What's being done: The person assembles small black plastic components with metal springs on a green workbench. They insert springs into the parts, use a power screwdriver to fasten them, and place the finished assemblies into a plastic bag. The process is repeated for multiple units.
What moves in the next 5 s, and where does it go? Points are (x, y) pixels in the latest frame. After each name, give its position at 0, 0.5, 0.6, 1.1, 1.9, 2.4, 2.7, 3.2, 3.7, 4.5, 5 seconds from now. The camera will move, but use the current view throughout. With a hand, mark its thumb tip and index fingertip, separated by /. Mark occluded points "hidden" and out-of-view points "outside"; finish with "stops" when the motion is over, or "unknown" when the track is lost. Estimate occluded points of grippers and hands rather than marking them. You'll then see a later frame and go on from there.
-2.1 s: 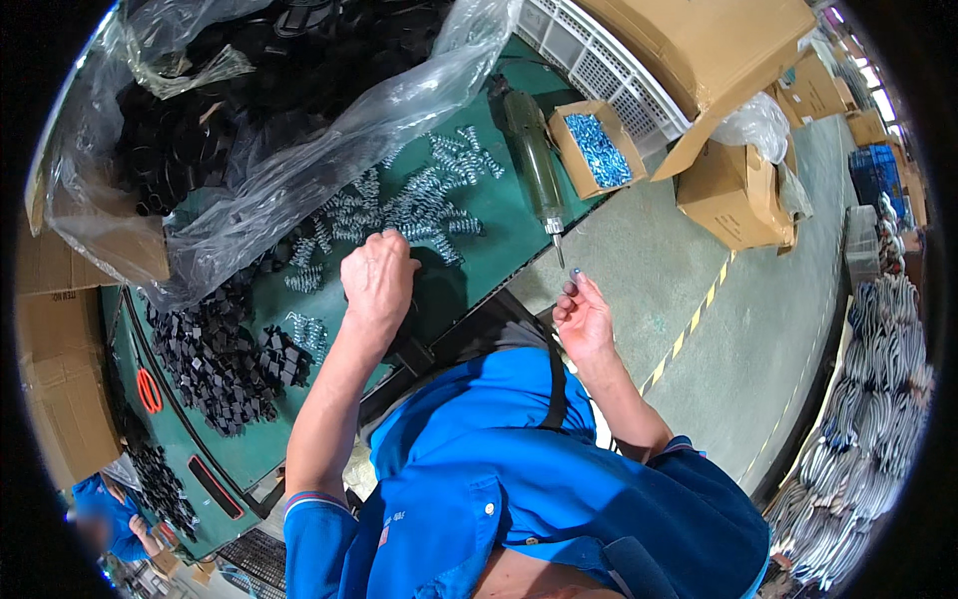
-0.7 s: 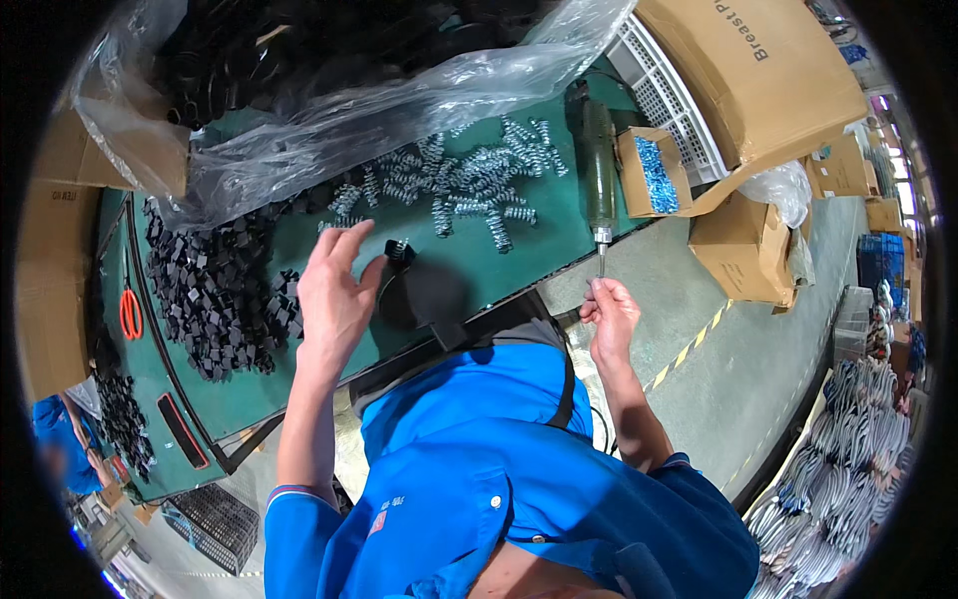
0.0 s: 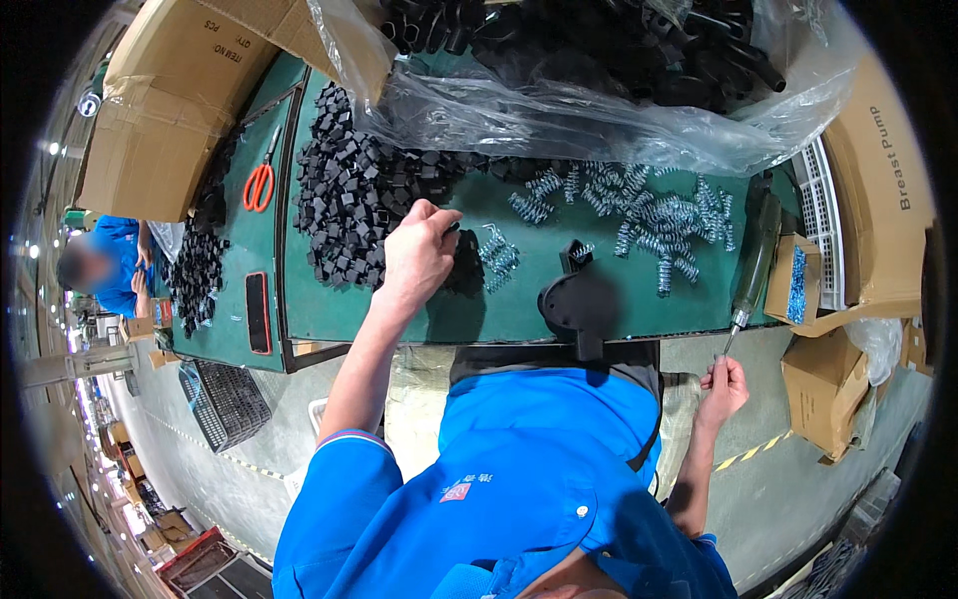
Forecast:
green power screwdriver: (757, 255) (757, 255) (757, 255) (757, 255) (757, 255) (757, 255) (757, 255) (757, 255) (757, 255) (796, 268) (779, 273)
round black plastic housing: (579, 304) (579, 304) (579, 304) (579, 304) (590, 297) (580, 341) (581, 368) (598, 308) (584, 313) (586, 301) (584, 302)
small black square cap: (449, 228) (500, 264) (518, 278) (577, 316) (593, 249) (591, 293) (605, 313) (622, 301) hidden hidden hidden
left hand: (454, 240)/(455, 220) (501, 278)/(492, 213) (521, 293)/(505, 219) (569, 326)/(563, 251) (578, 290)/(559, 253) (563, 314)/(585, 294) (581, 323)/(600, 318) (618, 317)/(624, 278) (612, 321)/(616, 294) (615, 314)/(625, 282) (616, 317)/(627, 282)
right hand: (721, 357)/(715, 360) (730, 356)/(728, 356) (739, 351)/(741, 345) (584, 331)/(576, 297) (593, 256)/(598, 240) (590, 309)/(601, 287) (600, 332)/(612, 308) (639, 316)/(636, 293) (652, 314)/(658, 294) (755, 266)/(772, 240) (721, 264)/(748, 232)

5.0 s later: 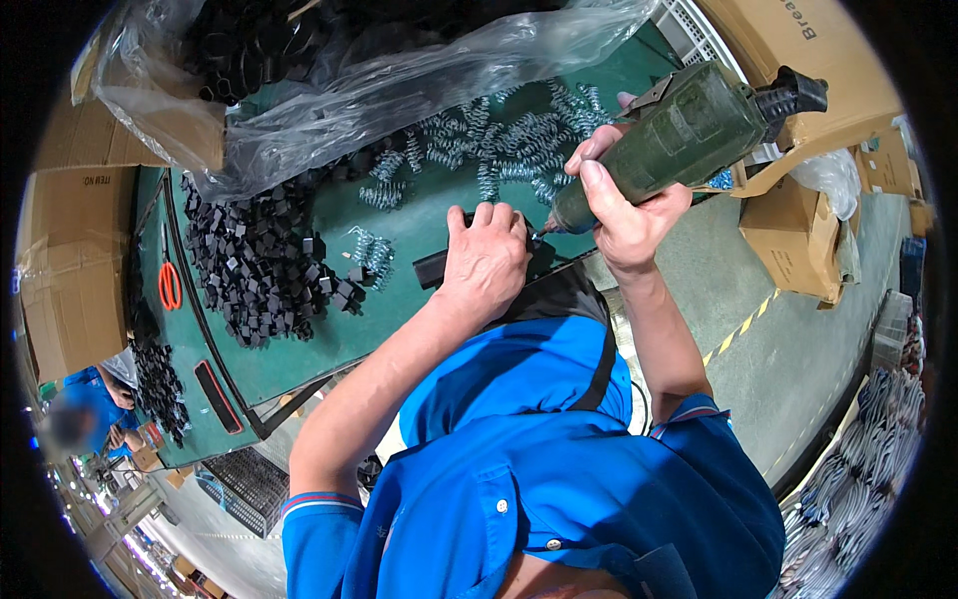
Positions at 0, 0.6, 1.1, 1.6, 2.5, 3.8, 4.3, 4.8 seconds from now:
green power screwdriver: (666, 145) (615, 185) (674, 110) (650, 130) stops
metal coil spring: hidden hidden hidden hidden hidden hidden (406, 171) (415, 198)
small blue screw: hidden hidden hidden hidden hidden (746, 191) (653, 252) (663, 244)
left hand: (521, 260)/(517, 221) (517, 254)/(514, 234) (515, 263)/(511, 221) (342, 450)/(340, 445) (311, 78)/(281, 71) (390, 157)/(393, 151) (395, 179)/(387, 173) (408, 205)/(406, 183)
right hand: (585, 164)/(604, 117) (524, 235)/(524, 193) (640, 121)/(658, 97) (716, 126)/(720, 123) (713, 160)/(717, 164) (736, 189)/(742, 187) (642, 257)/(658, 238) (653, 252)/(665, 237)

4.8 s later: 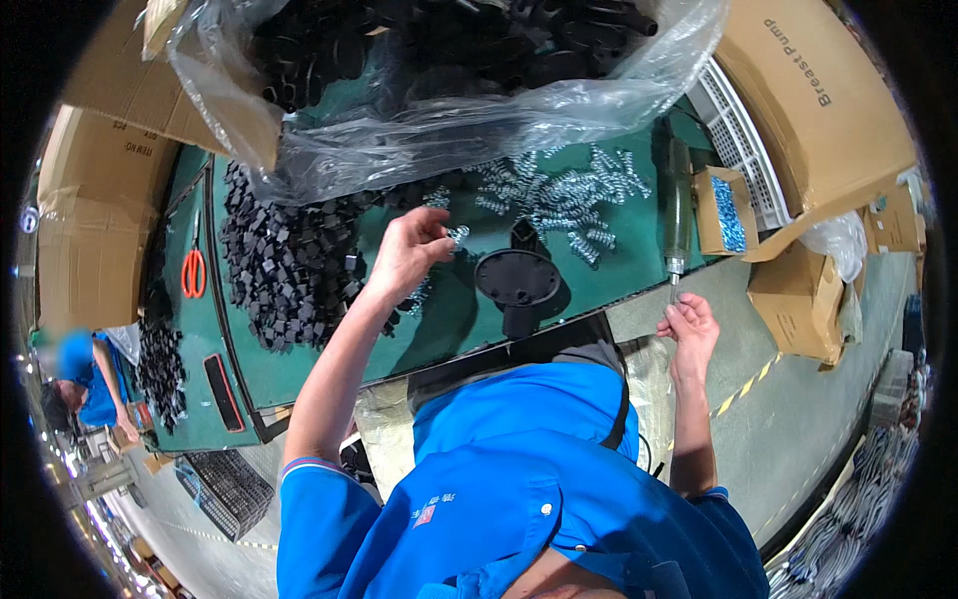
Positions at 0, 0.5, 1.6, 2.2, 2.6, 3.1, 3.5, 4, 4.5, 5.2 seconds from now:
round black plastic housing: (518, 280) (518, 280) (518, 280) (518, 280) (518, 280) (518, 280) (518, 280) (530, 278) (527, 275) (517, 335)
small black square cap: hidden hidden hidden (456, 186) (547, 201) (568, 215) (563, 226) (538, 230) (536, 228) (527, 286)
metal coil spring: (457, 235) (484, 239) hidden hidden (523, 233) (523, 233) (523, 233) hidden hidden hidden
pile of black square caps: (292, 267) (292, 267) (292, 267) (292, 267) (288, 266) (297, 246) (319, 239) (308, 249) stops
left hand: (451, 241)/(450, 220) (479, 254)/(477, 234) (531, 241)/(534, 221) (532, 248)/(529, 219) (351, 301)/(305, 282) (380, 184)/(351, 164) (428, 160)/(414, 140) (504, 262)/(487, 225) (513, 255)/(514, 235) (499, 300)/(519, 287)
right hand: (668, 308)/(679, 295) (617, 256)/(632, 224) (474, 188)/(469, 179) (473, 195)/(455, 180) (558, 216)/(540, 189) (570, 223)/(561, 203) (557, 247)/(556, 210) (535, 244)/(536, 217) (532, 240)/(540, 219) (529, 299)/(534, 275)

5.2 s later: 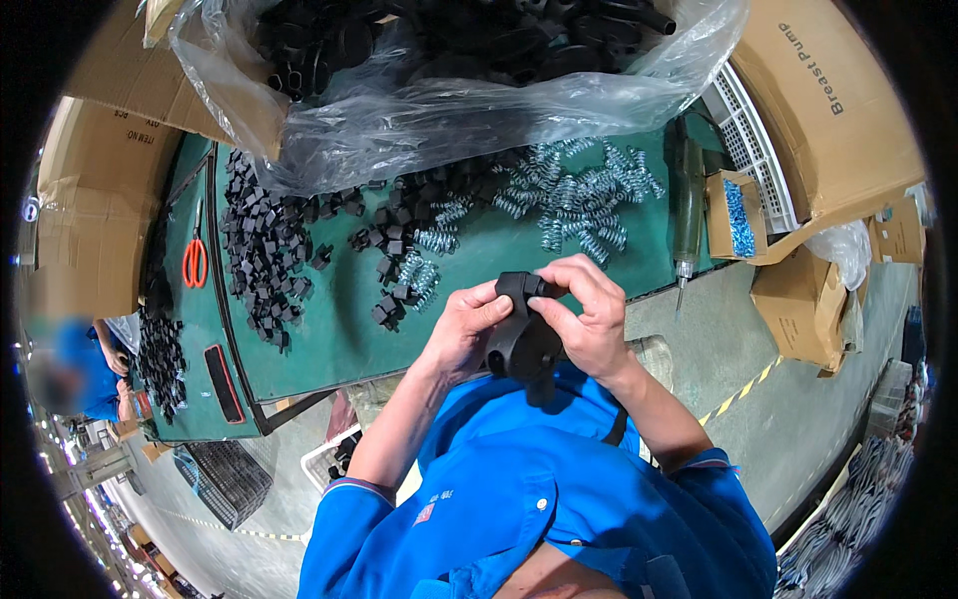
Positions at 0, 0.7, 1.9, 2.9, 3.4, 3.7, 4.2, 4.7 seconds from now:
green power screwdriver: (689, 199) (689, 199) (718, 224) (676, 229) (655, 242) (644, 240) (702, 159) (691, 203)
round black plastic housing: (525, 335) (511, 303) (501, 312) (502, 312) (502, 312) (506, 312) (505, 303) hidden
left hand: (508, 299)/(527, 285) (539, 306)/(536, 267) (536, 317)/(533, 283) (542, 316)/(534, 288) (543, 308)/(533, 294) (543, 312)/(537, 290) (539, 313)/(531, 290) (345, 477)/(333, 474)
right hand: (537, 298)/(544, 275) (565, 298)/(554, 273) (697, 220)/(705, 165) (616, 233)/(651, 173) (570, 268)/(599, 203) (567, 281)/(576, 218) (679, 182)/(699, 173) (746, 199)/(754, 196)

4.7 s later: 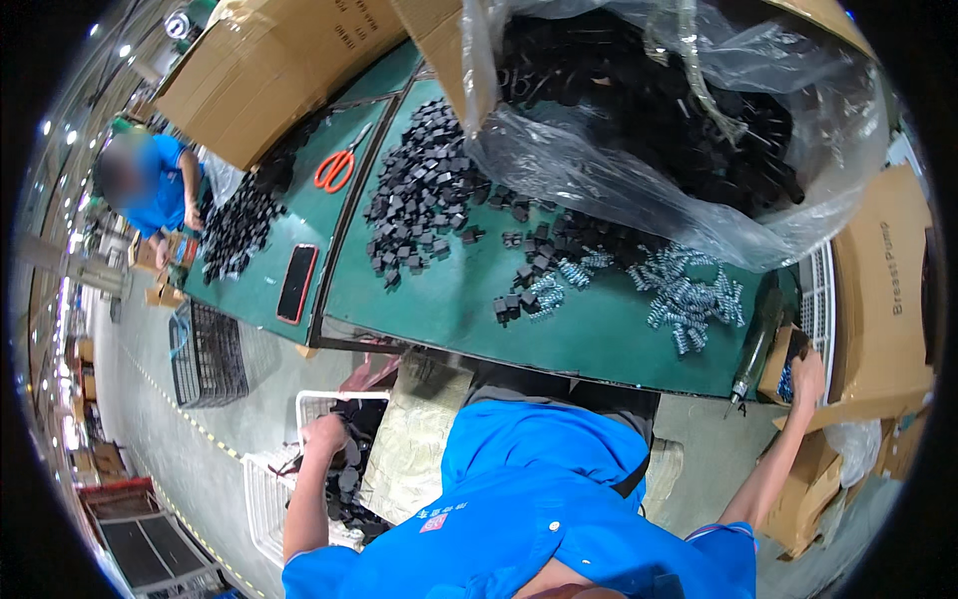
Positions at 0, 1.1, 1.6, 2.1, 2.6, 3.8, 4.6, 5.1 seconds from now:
round black plastic housing: hidden hidden (574, 81) (623, 256) (614, 357) stops
metal coil spring: hidden hidden hidden hidden hidden (649, 293) (635, 305) (633, 322)
small blue screw: hidden hidden hidden hidden (793, 382) (722, 417) stops
pile of black square caps: (457, 210) (489, 215) (498, 225) stops
left hand: (348, 430)/(336, 421) (478, 201)/(463, 177) (571, 93)/(558, 68) (600, 248)/(603, 220) (612, 303)/(616, 289) (645, 305)/(651, 290) (635, 317)/(632, 311) (630, 329)/(638, 315)
right hand: (799, 358)/(805, 359) (786, 375)/(789, 374) (788, 382)/(789, 386) (789, 379)/(790, 384) (803, 372)/(802, 370) (711, 410)/(712, 431) stops

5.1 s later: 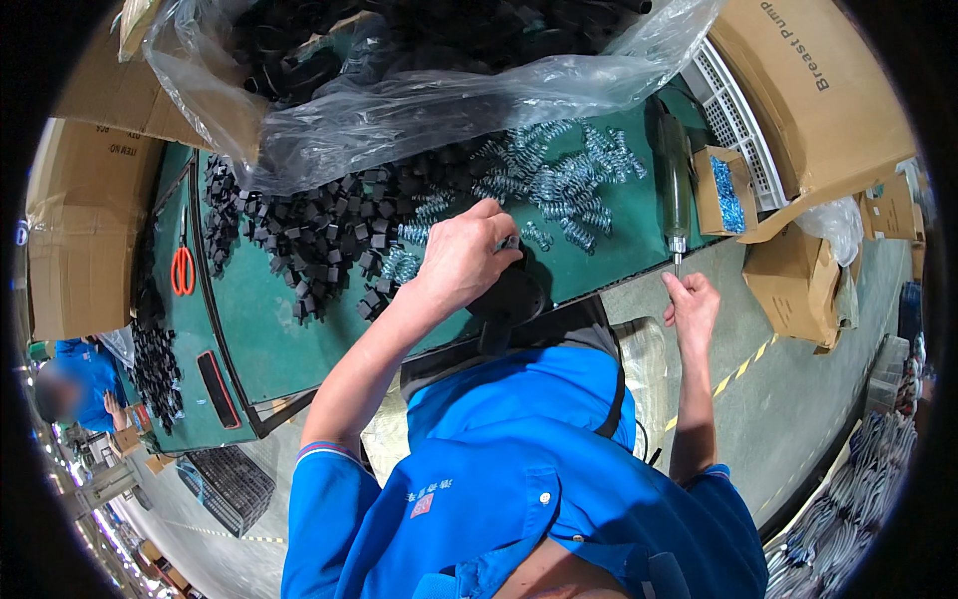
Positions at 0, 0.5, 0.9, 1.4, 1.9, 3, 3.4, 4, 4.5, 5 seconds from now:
green power screwdriver: (672, 177) (672, 177) (672, 177) (672, 177) (672, 177) (667, 193) (645, 204) stops
small black square cap: hidden hidden hidden hidden hidden hidden hidden hidden (422, 185) (555, 243)
metal coil spring: (509, 243) (496, 231) (513, 239) (499, 239) (496, 246) (488, 246) (489, 238) (491, 231) (519, 248) (521, 250)
small blue screw: (677, 274) (680, 274) (668, 277) (662, 289) (663, 290) hidden hidden hidden hidden hidden
left hand: (510, 252)/(510, 233) (509, 240)/(504, 234) (520, 245)/(513, 242) (507, 243)/(500, 240) (503, 246)/(499, 242) (498, 248)/(492, 246) (495, 228)/(495, 229) (499, 230)/(484, 236) (522, 259)/(514, 245) (521, 263)/(518, 246)
right hand: (664, 273)/(676, 292) (672, 273)/(677, 290) (663, 276)/(678, 279) (669, 288)/(666, 288) (662, 292)/(667, 284) (642, 238)/(680, 209) (615, 252)/(646, 205) (541, 200)/(538, 161) (428, 194)/(421, 176) (561, 258)/(561, 236)

